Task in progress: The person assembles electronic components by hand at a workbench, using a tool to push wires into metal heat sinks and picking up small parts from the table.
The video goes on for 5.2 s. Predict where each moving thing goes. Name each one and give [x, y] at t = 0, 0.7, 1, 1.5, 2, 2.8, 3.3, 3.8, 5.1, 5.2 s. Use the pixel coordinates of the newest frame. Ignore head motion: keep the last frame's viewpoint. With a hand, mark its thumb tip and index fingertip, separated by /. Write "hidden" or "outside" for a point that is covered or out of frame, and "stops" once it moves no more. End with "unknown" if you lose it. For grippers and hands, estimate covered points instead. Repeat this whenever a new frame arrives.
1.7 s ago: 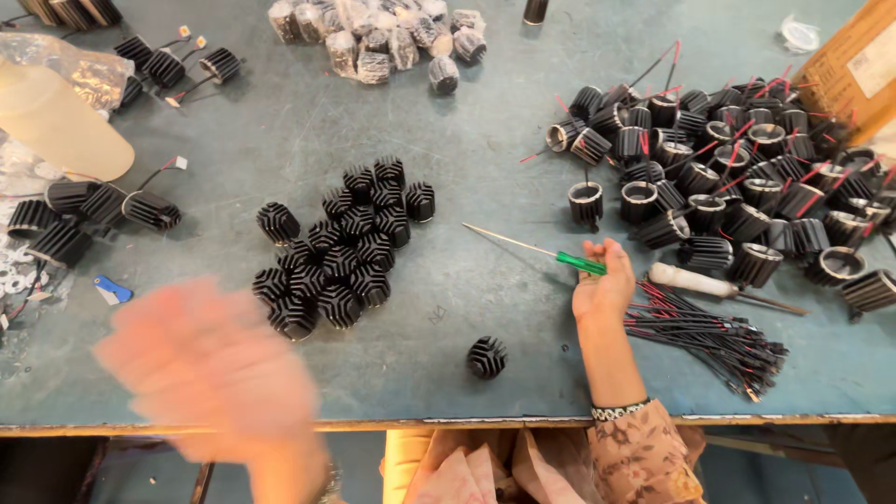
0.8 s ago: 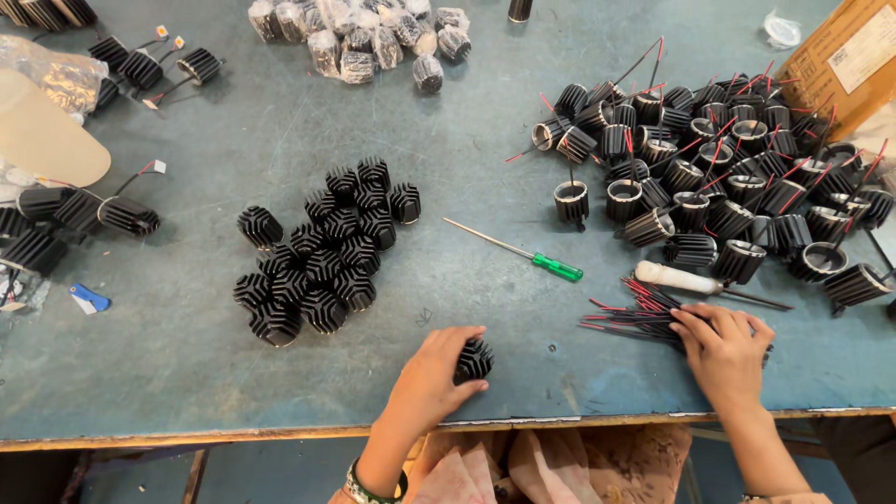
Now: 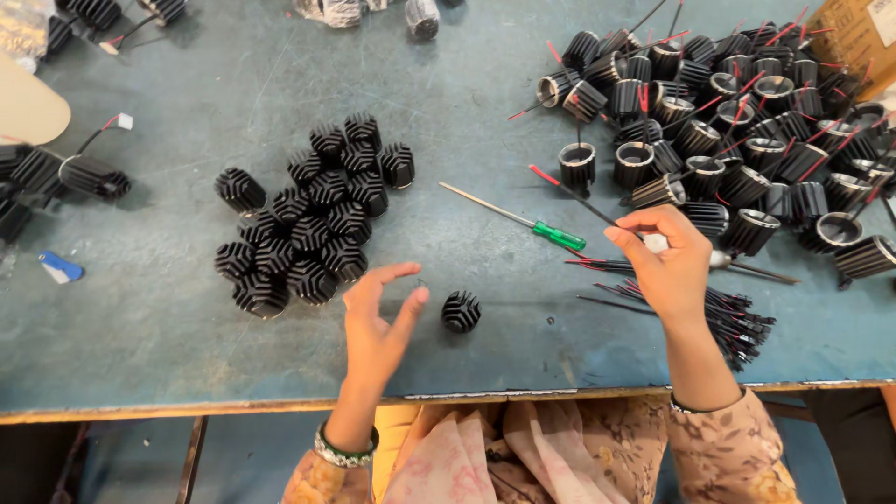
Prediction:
black finned heat sink: [461, 311] [461, 311] [461, 311] [450, 305] [453, 299] [473, 246] [484, 254] [480, 262] [479, 274] [479, 277]
black and red wire with connector: [595, 210] [511, 287] [562, 266] [711, 247] [753, 241] [647, 314] [616, 253] [601, 249] [571, 250] [570, 251]
left hand: [426, 293]/[411, 266] [102, 344]/[145, 298] [444, 338]/[405, 281] [472, 324]/[446, 282] [482, 320]/[456, 277] [499, 289]/[482, 240] [504, 298]/[488, 244] [505, 300]/[494, 254] [505, 308]/[499, 261] [505, 309]/[498, 262]
right hand: [613, 232]/[625, 225] [526, 308]/[530, 300] [567, 288]/[570, 275] [738, 274]/[745, 274] [819, 267]/[802, 275] [682, 318]/[706, 315] [635, 254]/[658, 256] [619, 235]/[636, 236] [577, 235]/[596, 232] [577, 237]/[594, 233]

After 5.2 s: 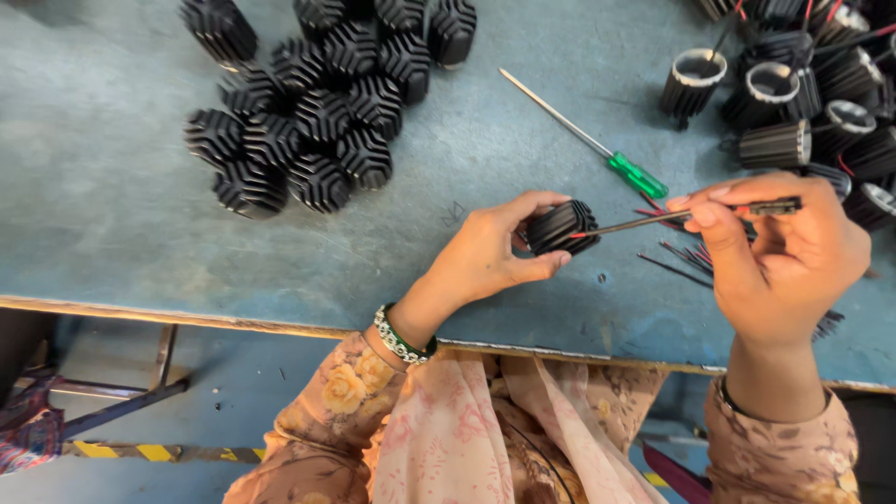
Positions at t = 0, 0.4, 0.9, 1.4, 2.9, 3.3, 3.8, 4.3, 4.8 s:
green-handled screwdriver: [588, 139] [588, 139] [588, 139] [588, 139] [588, 139] [588, 139] [588, 139] [588, 139] [697, 141]
black finned heat sink: [561, 230] [558, 228] [563, 232] [560, 236] [550, 242] [556, 248] [558, 250] [551, 230] [539, 223]
black and red wire with connector: [686, 214] [663, 225] [701, 225] [683, 243] [665, 266] [663, 259] [755, 228] [649, 214] [647, 239]
left hand: [564, 259]/[565, 198] [565, 257]/[571, 202] [564, 270]/[570, 207] [560, 272]/[567, 209] [572, 275]/[570, 220] [575, 294]/[573, 223] [576, 285]/[579, 224] [574, 262]/[550, 201] [562, 250]/[541, 194]
right hand: [707, 200]/[730, 199] [691, 198]/[708, 196] [664, 226]/[682, 212] [624, 232]/[640, 228] [588, 257]/[598, 250] [595, 256]/[607, 255] [733, 251]/[734, 253] [676, 207]/[691, 202] [743, 156]/[768, 143]

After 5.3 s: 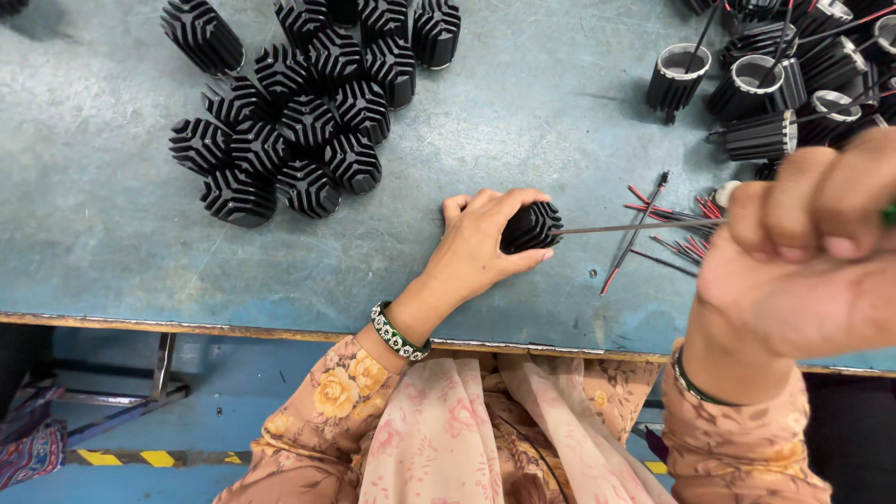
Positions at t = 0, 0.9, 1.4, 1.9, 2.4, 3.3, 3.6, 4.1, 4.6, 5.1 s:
green-handled screwdriver: [714, 221] [640, 202] [639, 220] [591, 216] [567, 218] [524, 224] hidden hidden hidden hidden
black finned heat sink: [531, 228] [528, 227] [539, 220] [537, 216] [526, 218] [505, 223] hidden hidden hidden [543, 209]
left hand: [547, 257]/[544, 203] [544, 259]/[542, 203] [556, 237]/[553, 206] [554, 223]/[553, 198] [550, 213]/[531, 190] [522, 245]/[525, 214] [540, 243]/[532, 216] [542, 251]/[544, 227] [548, 274]/[546, 255] [587, 222]/[568, 174]
right hand: outside/[862, 182] [766, 153]/[652, 215] [760, 124]/[687, 199] [703, 181]/[653, 239] [531, 159]/[537, 220] [624, 162]/[611, 230] [526, 182]/[539, 245] [526, 237]/[539, 267] [549, 248]/[555, 277] [642, 160]/[609, 225]

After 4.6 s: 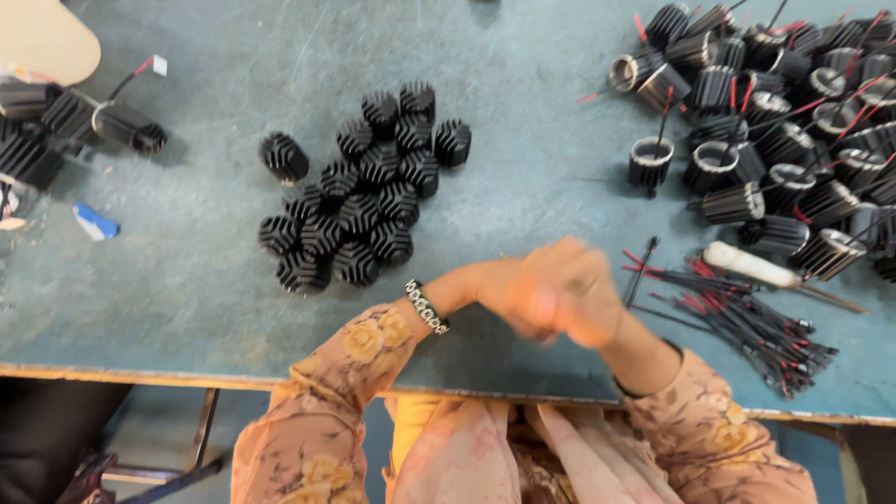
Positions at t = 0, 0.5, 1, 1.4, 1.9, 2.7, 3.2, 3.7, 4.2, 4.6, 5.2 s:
green-handled screwdriver: hidden hidden hidden hidden hidden [602, 286] [514, 282] [535, 304] [555, 318] hidden hidden
black finned heat sink: hidden [545, 266] [550, 306] [553, 293] [539, 280] [519, 297] stops
left hand: [558, 323]/[556, 307] [584, 276]/[561, 237] [550, 341]/[557, 323] [530, 332]/[556, 327] [568, 287]/[557, 263] [521, 325]/[519, 272] stops
right hand: [539, 284]/[551, 311] [601, 220]/[590, 271] [566, 247]/[592, 271] [589, 240]/[609, 272] [577, 236]/[584, 277] [721, 341]/[739, 329] [603, 242]/[592, 292] [598, 260]/[578, 304] [651, 290]/[613, 326] [627, 282]/[601, 314] [562, 247]/[556, 300]

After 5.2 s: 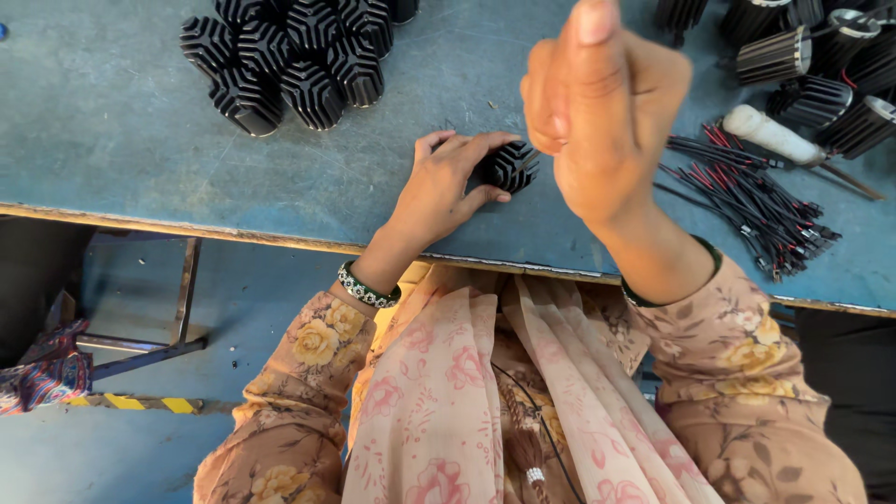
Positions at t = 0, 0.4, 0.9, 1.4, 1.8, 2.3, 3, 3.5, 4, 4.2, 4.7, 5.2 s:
green-handled screwdriver: hidden hidden [575, 164] [594, 76] outside outside stops
black finned heat sink: [508, 167] [501, 160] [519, 164] [519, 161] [519, 159] [520, 162] [514, 161] [508, 175] [515, 178] [515, 178] [515, 180] [520, 186]
black and red wire with connector: [641, 141] [641, 141] [641, 141] [641, 141] [641, 141] [641, 141] [654, 134] [640, 156] [624, 159] [625, 159] [618, 166] [567, 174]
left hand: [506, 197]/[512, 136] [506, 192]/[508, 130] [547, 191]/[530, 122] [539, 179]/[530, 148] [541, 175]/[531, 135] [548, 184]/[535, 144] [527, 202]/[516, 134] [525, 199]/[512, 136] [529, 202]/[511, 151] [529, 202]/[511, 152] [529, 204]/[514, 152] [532, 213]/[525, 157]
right hand: [605, 14]/[573, 128] [588, 164]/[569, 220] [714, 87]/[648, 172] [485, 152]/[498, 171] outside outside [654, 145]/[649, 129] [655, 156]/[626, 153] [641, 167]/[605, 158] [630, 168]/[600, 160] [600, 179]/[590, 164] [576, 189]/[582, 175]

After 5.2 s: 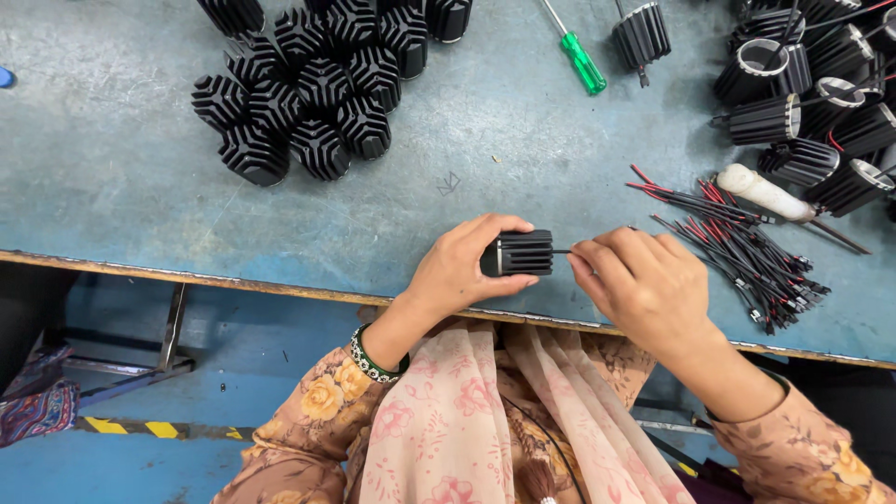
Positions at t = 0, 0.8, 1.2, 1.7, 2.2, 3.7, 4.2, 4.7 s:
black finned heat sink: [519, 253] [526, 259] [558, 258] [567, 230] [594, 229] hidden hidden hidden
black and red wire with connector: [566, 251] [561, 262] [558, 255] [575, 244] [608, 239] hidden hidden hidden
black finned heat sink: [448, 15] [448, 15] [448, 15] [448, 15] [448, 15] [448, 15] [448, 15] outside
left hand: [531, 279]/[524, 226] [537, 291]/[520, 224] [561, 284]/[547, 229] [576, 258]/[575, 228] [578, 260]/[599, 228] [519, 245]/[518, 216] outside [456, 35]/outside
right hand: [574, 260]/[580, 250] [603, 285]/[581, 265] [583, 284]/[594, 277] [591, 267]/[614, 241] [604, 256]/[622, 242] [880, 258]/[845, 268] [663, 261]/[665, 261] [590, 147]/[599, 129]

